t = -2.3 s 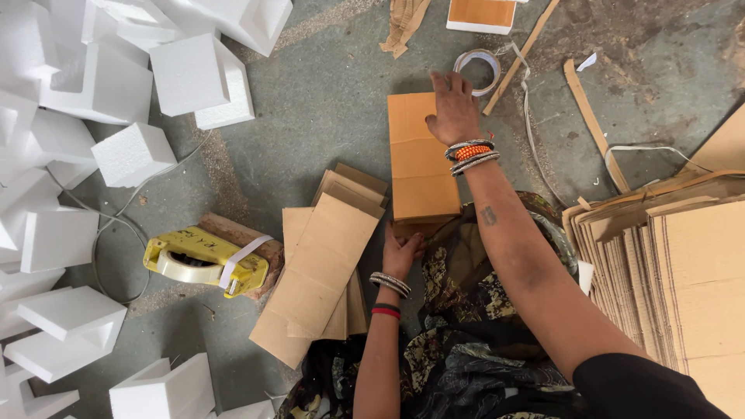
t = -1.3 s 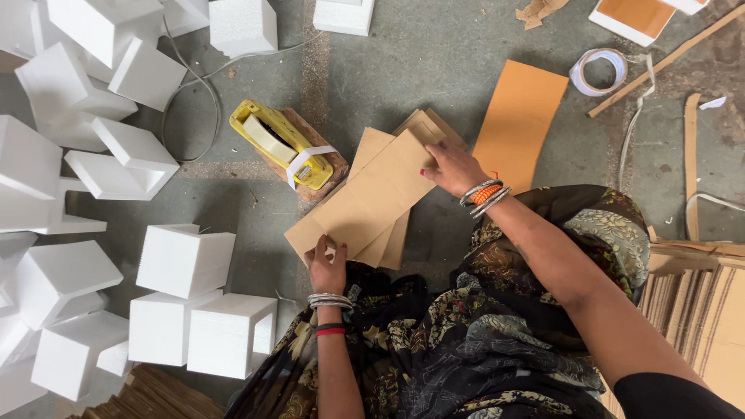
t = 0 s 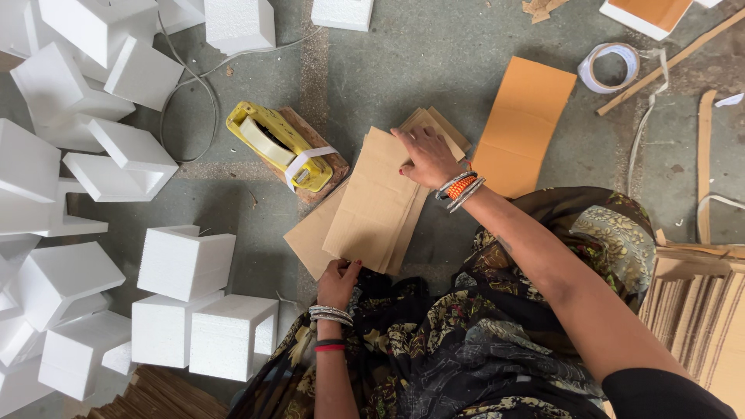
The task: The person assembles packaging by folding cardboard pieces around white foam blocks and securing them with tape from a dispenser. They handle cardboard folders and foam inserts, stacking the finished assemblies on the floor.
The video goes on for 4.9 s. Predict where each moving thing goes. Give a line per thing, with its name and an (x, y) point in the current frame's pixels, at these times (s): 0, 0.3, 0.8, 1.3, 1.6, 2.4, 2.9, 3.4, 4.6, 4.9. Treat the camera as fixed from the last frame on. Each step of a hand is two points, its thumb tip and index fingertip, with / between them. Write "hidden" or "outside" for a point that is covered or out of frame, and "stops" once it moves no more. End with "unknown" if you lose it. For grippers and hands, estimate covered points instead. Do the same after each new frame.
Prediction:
stack of tan and orange cardboard strips: (374, 200) (376, 203) (382, 204) (379, 204) (375, 205) (381, 197) (365, 194) (377, 207) (362, 210) (363, 209)
left hand: (358, 262)/(348, 264) (363, 266)/(351, 265) (375, 266)/(360, 258) (358, 262)/(361, 258) (354, 262)/(352, 257) (373, 256)/(360, 245) (343, 256)/(330, 249) (348, 250)/(330, 240) (332, 257)/(326, 244) (336, 255)/(328, 244)
right hand: (402, 171)/(395, 130) (405, 177)/(401, 138) (413, 181)/(412, 142) (412, 180)/(412, 142) (412, 181)/(414, 140) (418, 175)/(425, 133) (415, 175)/(421, 129) (416, 185)/(415, 153) (408, 185)/(410, 161) (406, 194)/(408, 152)

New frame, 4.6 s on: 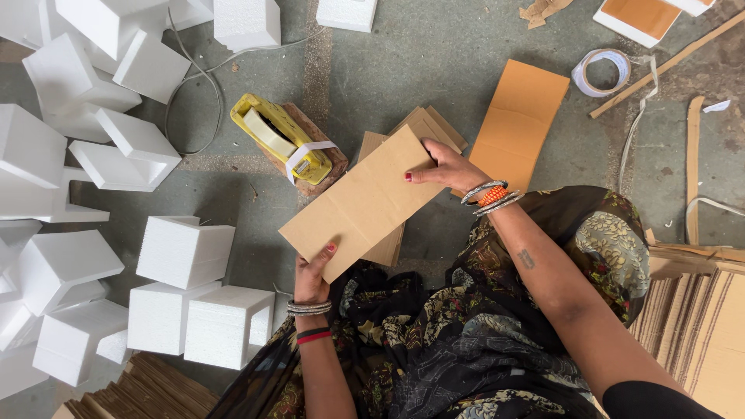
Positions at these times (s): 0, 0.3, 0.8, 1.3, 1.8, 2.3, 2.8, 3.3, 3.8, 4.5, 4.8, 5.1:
stack of tan and orange cardboard strips: (362, 203) (362, 202) (362, 202) (367, 202) (363, 208) (343, 221) (347, 219) (367, 198) (375, 202) (370, 202) (368, 185) (368, 195)
left hand: (331, 246)/(325, 234) (335, 245)/(327, 234) (336, 239)/(325, 229) (348, 233)/(340, 226) (334, 236)/(322, 227) (337, 233)/(324, 228) (346, 233)/(332, 226) (329, 236)/(323, 226) (325, 253)/(321, 230) (320, 251)/(307, 224) (307, 255)/(279, 218) (324, 239)/(307, 222)
right hand: (407, 178)/(410, 156) (405, 187)/(408, 148) (401, 192)/(409, 147) (401, 185)/(415, 155) (401, 195)/(403, 172) (377, 238)/(375, 210) (384, 224)/(378, 193) (414, 183)/(414, 164) (434, 184)/(413, 162) (418, 179)/(417, 145) (431, 171)/(424, 137) (425, 174)/(418, 157)

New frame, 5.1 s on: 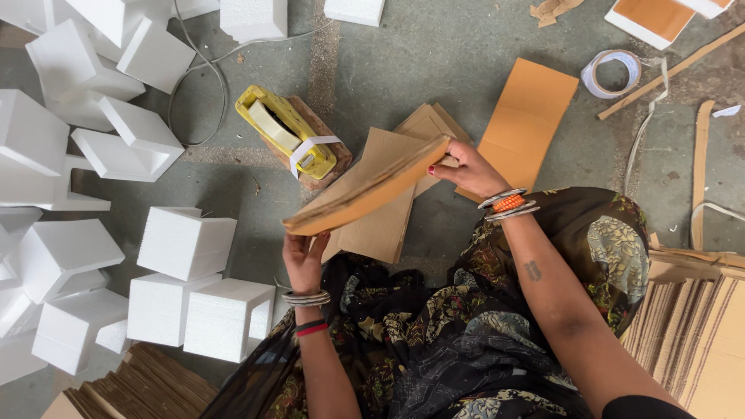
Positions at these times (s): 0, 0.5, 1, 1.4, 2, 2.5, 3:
stack of tan and orange cardboard strips: (371, 192) (370, 199) (371, 199) (377, 199) (362, 206) (330, 221) (352, 216)
left hand: (326, 235)/(310, 217) (335, 238)/(326, 229) (344, 242)/(338, 229) (365, 230)/(360, 223) (334, 228)/(309, 218) (330, 227)/(293, 231) (325, 231)/(303, 224)
right hand: (429, 172)/(423, 155) (420, 180)/(419, 155) (417, 187)/(419, 147) (410, 180)/(435, 151) (405, 195)/(407, 179) (379, 241)/(376, 218) (393, 220)/(392, 192)

